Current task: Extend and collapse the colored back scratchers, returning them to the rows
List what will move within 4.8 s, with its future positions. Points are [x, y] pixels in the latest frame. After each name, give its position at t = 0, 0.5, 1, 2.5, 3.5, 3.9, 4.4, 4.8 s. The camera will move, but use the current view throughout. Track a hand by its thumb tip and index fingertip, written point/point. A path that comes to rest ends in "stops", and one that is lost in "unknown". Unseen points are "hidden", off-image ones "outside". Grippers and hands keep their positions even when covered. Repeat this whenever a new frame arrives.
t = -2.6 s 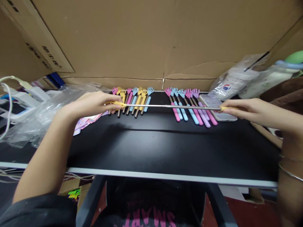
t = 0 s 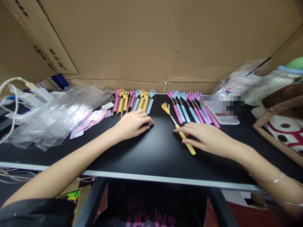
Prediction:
yellow telescopic back scratcher: [177, 127] [175, 124] [171, 111] [170, 107] stops
blue scratcher claw with metal rod: [149, 102] [149, 102] [149, 102] [149, 102] [163, 137] [159, 141] [147, 134] [147, 133]
blue scratcher handle sleeve: [150, 107] [150, 107] [150, 107] [149, 107] [168, 140] [197, 155] [199, 135] [193, 133]
left hand: [149, 125]/[151, 124] [147, 123]/[150, 124] [148, 123]/[150, 124] [147, 122]/[151, 122] [153, 129]/[158, 128] [156, 138]/[157, 137] [141, 132]/[145, 130] [152, 134]/[152, 131]
right hand: [182, 139]/[175, 132] [185, 151]/[174, 132] [174, 129]/[168, 116] [145, 110]/[146, 103] [167, 153]/[160, 137] [192, 156]/[181, 149] [192, 136]/[183, 133] [183, 134]/[182, 132]

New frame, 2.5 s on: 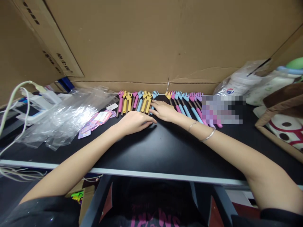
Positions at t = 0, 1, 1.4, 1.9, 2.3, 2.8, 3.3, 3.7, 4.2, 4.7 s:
blue scratcher claw with metal rod: [152, 103] [167, 137] [164, 140] [151, 134] [152, 132] [154, 122] [152, 119] [150, 118] [151, 117] [152, 115]
blue scratcher handle sleeve: [152, 108] [172, 139] [201, 153] [203, 135] [197, 132] [204, 114] [200, 118] [195, 112] [192, 119] [193, 119]
left hand: [151, 122]/[155, 122] [157, 129]/[162, 128] [160, 138]/[161, 137] [146, 132]/[149, 130] [156, 134]/[156, 131] [159, 124]/[160, 123] [156, 120]/[158, 118] [155, 119]/[155, 118] [154, 117]/[156, 116] [154, 116]/[157, 114]
right hand: [149, 110]/[149, 104] [171, 152]/[164, 136] [196, 154]/[185, 148] [195, 136]/[186, 132] [186, 134]/[185, 132] [198, 113]/[194, 110] [191, 118]/[186, 114] [190, 114]/[184, 109] [188, 120]/[184, 116] [187, 121]/[182, 117]

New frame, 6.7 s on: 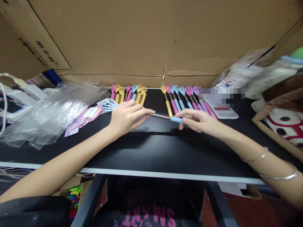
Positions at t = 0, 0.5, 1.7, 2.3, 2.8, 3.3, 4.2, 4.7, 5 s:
blue scratcher claw with metal rod: [142, 112] [143, 111] [146, 108] [147, 109] [147, 109] [147, 108] [147, 110] [147, 113] [148, 113]
blue scratcher handle sleeve: [185, 122] [186, 117] [190, 110] [190, 114] [191, 113] [190, 111] [190, 113] [190, 118] [189, 117]
left hand: [148, 114]/[151, 111] [147, 113]/[150, 109] [142, 110]/[140, 108] [143, 110]/[142, 108] [143, 111]/[143, 107] [142, 109]/[142, 106] [143, 111]/[143, 108] [145, 114]/[146, 110] [146, 115]/[147, 110]
right hand: [179, 120]/[174, 119] [180, 120]/[180, 117] [188, 111]/[189, 112] [187, 110]/[189, 114] [190, 107]/[192, 110] [188, 110]/[190, 108] [187, 111]/[191, 109] [185, 111]/[185, 113] [184, 114]/[187, 108]

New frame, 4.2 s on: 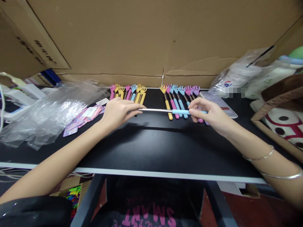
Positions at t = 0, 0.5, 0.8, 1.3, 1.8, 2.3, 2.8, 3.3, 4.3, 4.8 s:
blue scratcher handle sleeve: [189, 112] [189, 118] [189, 116] [188, 111] [187, 114] [186, 114] [183, 107] [181, 113] [185, 108] [184, 113]
right hand: [186, 110]/[190, 109] [185, 110]/[185, 113] [183, 114]/[187, 108] [186, 110]/[189, 107] [186, 108]/[185, 112] [183, 111]/[185, 111] [187, 109]/[192, 108] [186, 113]/[188, 121] [189, 111]/[187, 110] [188, 115]/[188, 117]

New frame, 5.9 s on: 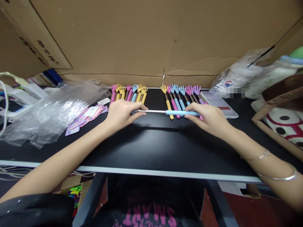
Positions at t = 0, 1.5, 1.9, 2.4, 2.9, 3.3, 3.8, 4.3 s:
blue scratcher handle sleeve: [183, 113] [182, 116] [183, 116] [189, 112] [187, 116] [187, 118] [188, 109] [185, 111]
right hand: [185, 115]/[186, 114] [185, 115]/[187, 121] [185, 113]/[188, 122] [188, 113]/[191, 115] [186, 114]/[190, 123] [185, 114]/[191, 125] [193, 106]/[193, 108] [189, 110]/[193, 114]

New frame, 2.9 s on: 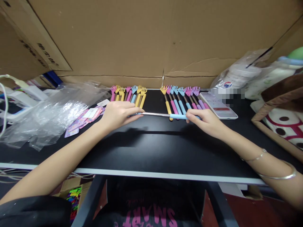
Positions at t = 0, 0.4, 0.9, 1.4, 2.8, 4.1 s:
blue scratcher handle sleeve: [187, 117] [186, 119] [187, 110] [184, 112] [183, 117] [183, 114]
right hand: [185, 115]/[189, 124] [184, 115]/[191, 126] [192, 108]/[193, 109] [189, 111]/[192, 115] [186, 116]/[186, 119] [184, 118]/[183, 115]

